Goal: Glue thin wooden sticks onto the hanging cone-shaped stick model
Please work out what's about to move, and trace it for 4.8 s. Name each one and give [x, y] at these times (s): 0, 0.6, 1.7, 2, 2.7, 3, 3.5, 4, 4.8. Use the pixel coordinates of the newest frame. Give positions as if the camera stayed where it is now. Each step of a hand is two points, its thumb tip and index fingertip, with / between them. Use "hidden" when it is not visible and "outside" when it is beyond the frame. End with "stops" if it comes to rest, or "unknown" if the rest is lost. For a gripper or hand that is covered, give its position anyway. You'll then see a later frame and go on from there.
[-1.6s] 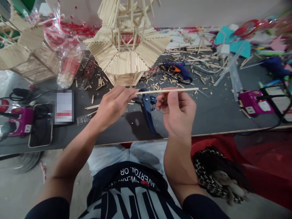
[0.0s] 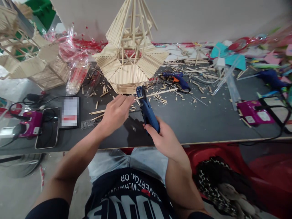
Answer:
blue-handled cutter: [147, 110] [145, 111] [146, 111] [145, 110] [142, 110] [143, 109] [143, 109] [147, 111] [153, 117]
thin wooden stick: [147, 96] [148, 96] [150, 96] [148, 96] [146, 96] [147, 96] [146, 97] [131, 99] [119, 83]
left hand: [133, 102]/[135, 101] [134, 103]/[135, 102] [135, 103]/[136, 103] [134, 103]/[135, 102] [132, 102]/[134, 101] [132, 102]/[134, 102] [133, 103]/[135, 102] [129, 101]/[130, 102] [122, 91]/[125, 79]
right hand: [146, 124]/[144, 120] [144, 125]/[142, 119] [146, 126]/[143, 125] [145, 126]/[142, 124] [143, 120]/[141, 128] [144, 120]/[141, 127] [144, 121]/[140, 126] [148, 123]/[147, 129] [154, 125]/[162, 112]

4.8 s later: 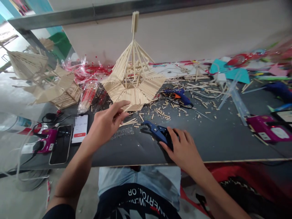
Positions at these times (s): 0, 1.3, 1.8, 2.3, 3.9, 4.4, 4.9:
blue hot glue gun with orange trigger: [180, 96] [180, 95] [192, 73] hidden hidden hidden [198, 42]
thin wooden stick: [125, 109] [107, 68] [111, 66] [109, 62] hidden hidden hidden
thin wooden stick (offcut): hidden hidden hidden hidden [157, 102] [166, 120] [138, 111]
left hand: [128, 115]/[131, 106] [117, 65]/[113, 76] [119, 65]/[117, 74] [119, 60]/[119, 67] [152, 109]/[153, 108] [159, 124]/[160, 129] [131, 120]/[130, 126]
right hand: [161, 141]/[168, 128] [178, 99]/[184, 100] [190, 82]/[192, 86] unknown

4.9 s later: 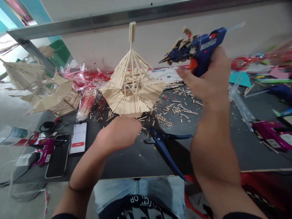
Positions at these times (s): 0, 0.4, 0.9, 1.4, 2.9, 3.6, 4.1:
blue hot glue gun with orange trigger: [198, 50] [180, 58] [171, 60] [172, 61] [177, 56] [178, 54] [178, 52]
left hand: [131, 130]/[131, 135] [118, 93]/[118, 101] [109, 74]/[109, 80] [108, 73]/[101, 78] [110, 71]/[107, 86] [112, 71]/[107, 85] [112, 73]/[107, 85]
right hand: [176, 71]/[191, 61] [172, 73]/[178, 60] [166, 76]/[169, 63] [168, 76]/[171, 60] [169, 73]/[178, 54] [170, 70]/[179, 53] [170, 66]/[177, 52]

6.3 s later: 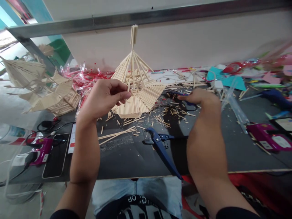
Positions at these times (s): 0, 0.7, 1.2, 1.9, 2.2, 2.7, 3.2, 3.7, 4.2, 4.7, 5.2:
thin wooden stick: [128, 89] [134, 93] [134, 92] [135, 76] [134, 75] [134, 75] [134, 76] stops
left hand: [130, 95]/[128, 97] [137, 93]/[132, 95] [135, 93]/[134, 95] [124, 82]/[122, 73] [123, 83]/[123, 74] [122, 84]/[122, 76] [122, 83]/[122, 76] [126, 84]/[123, 77] [127, 84]/[125, 75] [130, 82]/[128, 73] [127, 84]/[129, 72]

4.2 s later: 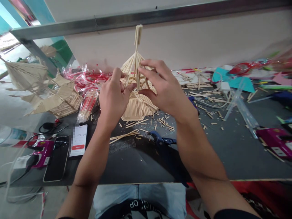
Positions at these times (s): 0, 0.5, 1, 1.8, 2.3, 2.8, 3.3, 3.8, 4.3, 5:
thin wooden stick (offcut): [136, 123] [136, 123] [136, 123] [136, 123] [136, 123] [136, 123] [138, 122] [150, 124] [143, 124] [154, 89]
left hand: [131, 86]/[128, 77] [133, 85]/[132, 75] [131, 86]/[132, 75] [132, 95]/[137, 78] [132, 110]/[136, 90] [121, 122]/[117, 124] [120, 122]/[117, 122] [148, 129]/[145, 133] [127, 126]/[126, 130] [155, 109]/[156, 107]
right hand: [138, 91]/[131, 69] [140, 91]/[132, 70] [141, 91]/[134, 72] [142, 90]/[133, 73] [143, 92]/[136, 79] [143, 135]/[141, 136] [145, 126]/[142, 127] [154, 133]/[154, 133] [177, 126]/[174, 128] [174, 93]/[172, 92]

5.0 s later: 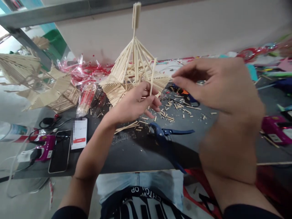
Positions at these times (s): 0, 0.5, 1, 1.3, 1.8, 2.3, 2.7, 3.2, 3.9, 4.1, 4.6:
thin wooden stick (offcut): [153, 78] [141, 76] [145, 80] [145, 81] [144, 82] [137, 76] [145, 80] [147, 82] [151, 82] [150, 83] [147, 91]
left hand: [154, 100]/[154, 97] [147, 92]/[150, 92] [144, 96]/[145, 101] [139, 96]/[137, 105] [139, 97]/[137, 106] [136, 95]/[134, 102] [141, 98]/[139, 106] [140, 100]/[139, 110] [144, 100]/[142, 111] [142, 100]/[140, 111] [139, 104]/[135, 112]
right hand: [173, 82]/[171, 81] [142, 67]/[144, 64] [146, 70]/[151, 68] [148, 73]/[155, 74] [148, 72]/[156, 77] [157, 77]/[163, 80] [155, 76]/[156, 73] [149, 77]/[156, 75] [154, 74]/[163, 76] [152, 75]/[162, 78] [181, 96]/[184, 95]

